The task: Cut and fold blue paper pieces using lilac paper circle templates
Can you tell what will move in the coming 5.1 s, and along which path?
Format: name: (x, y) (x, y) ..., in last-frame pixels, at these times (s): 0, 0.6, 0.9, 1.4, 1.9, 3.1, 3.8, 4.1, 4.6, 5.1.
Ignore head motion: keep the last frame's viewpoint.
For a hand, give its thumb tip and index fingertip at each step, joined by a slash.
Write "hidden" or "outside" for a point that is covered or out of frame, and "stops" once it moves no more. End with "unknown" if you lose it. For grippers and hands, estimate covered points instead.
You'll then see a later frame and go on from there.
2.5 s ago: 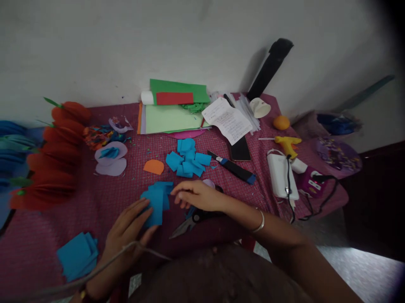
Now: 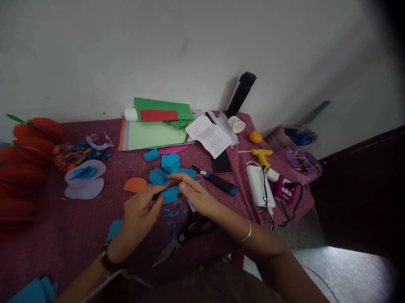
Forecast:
small folded blue paper: (171, 187) (170, 190) (169, 191) (171, 187) (185, 173) (188, 173) stops
blue paper sheet: (170, 195) (170, 198) (170, 199) (172, 198) hidden (136, 179) (138, 216) (138, 214) (158, 198) (155, 202)
left hand: (161, 195)/(168, 189) (163, 196)/(168, 191) (162, 196)/(167, 191) (166, 202)/(169, 181) unknown
right hand: (180, 184)/(168, 179) (178, 186)/(165, 182) (175, 191)/(165, 183) (174, 187)/(169, 187) (186, 170)/(185, 171) (187, 177)/(179, 165) (170, 205)/(159, 207) (169, 206)/(157, 204) (167, 204)/(167, 207) (165, 210)/(160, 214)

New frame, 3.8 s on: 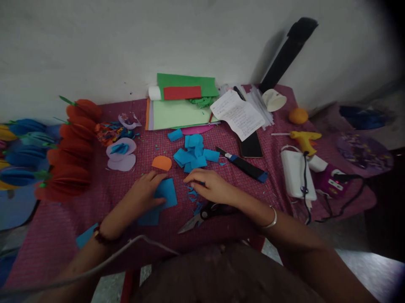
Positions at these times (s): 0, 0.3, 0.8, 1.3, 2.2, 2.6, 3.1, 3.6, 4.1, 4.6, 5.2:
blue paper sheet: (165, 190) (165, 188) (184, 176) (180, 179) (187, 178) (188, 178) (190, 177) (190, 178) (188, 179) (184, 182) (186, 178)
left hand: (162, 198)/(171, 180) (164, 187)/(163, 188) (186, 172)/(186, 175) (184, 171)/(183, 171) (180, 174)/(186, 170) (184, 175)/(189, 170) (185, 176)/(188, 172) (185, 178)/(190, 173) (183, 173)/(187, 173) (189, 177)/(185, 173) (180, 173)/(181, 188)
right hand: (194, 184)/(183, 184) (193, 184)/(182, 182) (193, 182)/(192, 185) (190, 187)/(185, 190) (197, 173)/(200, 177) (197, 175)/(199, 178) (196, 172)/(200, 169) (195, 173)/(195, 167) (193, 179)/(196, 180) (190, 182)/(195, 183) (191, 179)/(197, 181)

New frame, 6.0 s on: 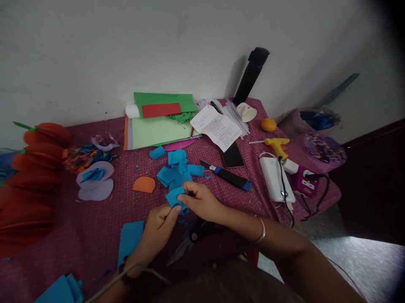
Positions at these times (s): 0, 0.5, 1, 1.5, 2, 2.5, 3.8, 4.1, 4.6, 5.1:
blue paper sheet: (177, 198) (174, 188) (174, 172) stops
blue paper sheet: (130, 240) (130, 240) (132, 242) (129, 246) (131, 248) (171, 217) (168, 203) stops
left hand: (178, 206)/(168, 224) (136, 198)/(149, 207) (120, 272)/(133, 252) (131, 249)/(136, 220) (132, 232)/(138, 220) (170, 204)/(171, 197) (161, 200)/(167, 197) (162, 200)/(168, 196) (167, 200)/(172, 196) (165, 200)/(170, 198)
right hand: (177, 198)/(187, 200) (177, 194)/(179, 191) (176, 204)/(168, 201) (173, 220)/(163, 221) (171, 221)/(163, 222) (172, 205)/(176, 202) (180, 199)/(187, 202) stops

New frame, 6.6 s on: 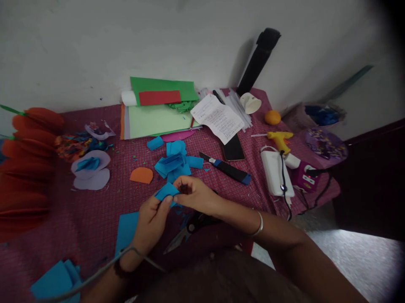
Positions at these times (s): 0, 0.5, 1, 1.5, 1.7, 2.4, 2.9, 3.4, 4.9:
blue paper sheet: (167, 194) (176, 196) (176, 197) (164, 204) (164, 204) (167, 200) (163, 201) (176, 202) (195, 158)
left hand: (172, 198)/(174, 204) (175, 199)/(160, 217) (174, 201)/(169, 204) (160, 190)/(159, 207) (163, 190)/(159, 206) (159, 191)/(156, 210) (152, 199)/(155, 207) (177, 212)/(167, 189) (161, 154)/(164, 148)
right hand: (171, 200)/(174, 193) (173, 191)/(179, 193) (171, 194)/(178, 195) (170, 205)/(170, 208) (168, 208)/(170, 209) (166, 206)/(167, 190) (167, 207)/(168, 194) (172, 199)/(168, 190) (200, 152)/(198, 150)

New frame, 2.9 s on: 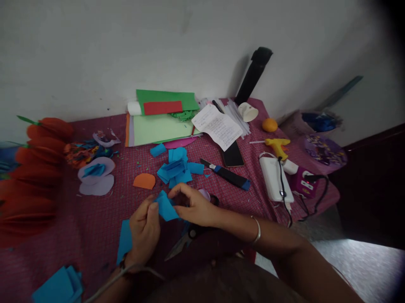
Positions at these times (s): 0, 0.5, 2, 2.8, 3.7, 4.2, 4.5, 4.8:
blue paper sheet: (166, 206) (178, 207) (196, 164) (189, 167) stops
blue paper sheet: (125, 239) (125, 239) (125, 239) (130, 241) (157, 208) (158, 215) (162, 213) (158, 213)
blue paper sheet: hidden hidden hidden (132, 250) (167, 216) (172, 223) stops
left hand: (155, 203)/(158, 211) (180, 216)/(170, 194) (165, 160)/(167, 154) (127, 244)/(134, 229) (163, 212)/(166, 211) (163, 222)/(168, 221) (164, 220)/(166, 220) (163, 223)/(169, 216)
right hand: (170, 211)/(171, 199) (175, 204)/(171, 195) (201, 158)/(199, 156) (179, 199)/(171, 199) (167, 207)/(155, 202) (163, 218)/(153, 212) (164, 216)/(156, 214) (166, 214)/(155, 212)

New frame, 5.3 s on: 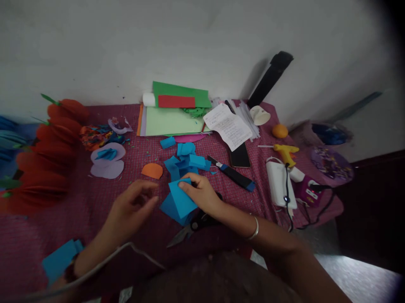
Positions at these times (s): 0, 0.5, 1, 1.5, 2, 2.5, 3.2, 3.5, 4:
blue paper sheet: (183, 197) (185, 185) (183, 184) (183, 185) (185, 188) (187, 193) (184, 186) stops
left hand: (158, 198)/(160, 186) (174, 190)/(178, 191) (172, 182)/(170, 190) (172, 183)/(169, 191) (174, 186)/(171, 193) (180, 192)/(174, 198) (181, 191)/(176, 200) (186, 195)/(186, 198) (179, 191)/(172, 206)
right hand: (178, 184)/(180, 187) (184, 180)/(176, 177) (184, 179)/(176, 178) (183, 180)/(175, 181) (186, 177)/(178, 187) (181, 197)/(184, 201) (183, 183)/(184, 188) (183, 182)/(186, 187) (179, 191)/(185, 195)

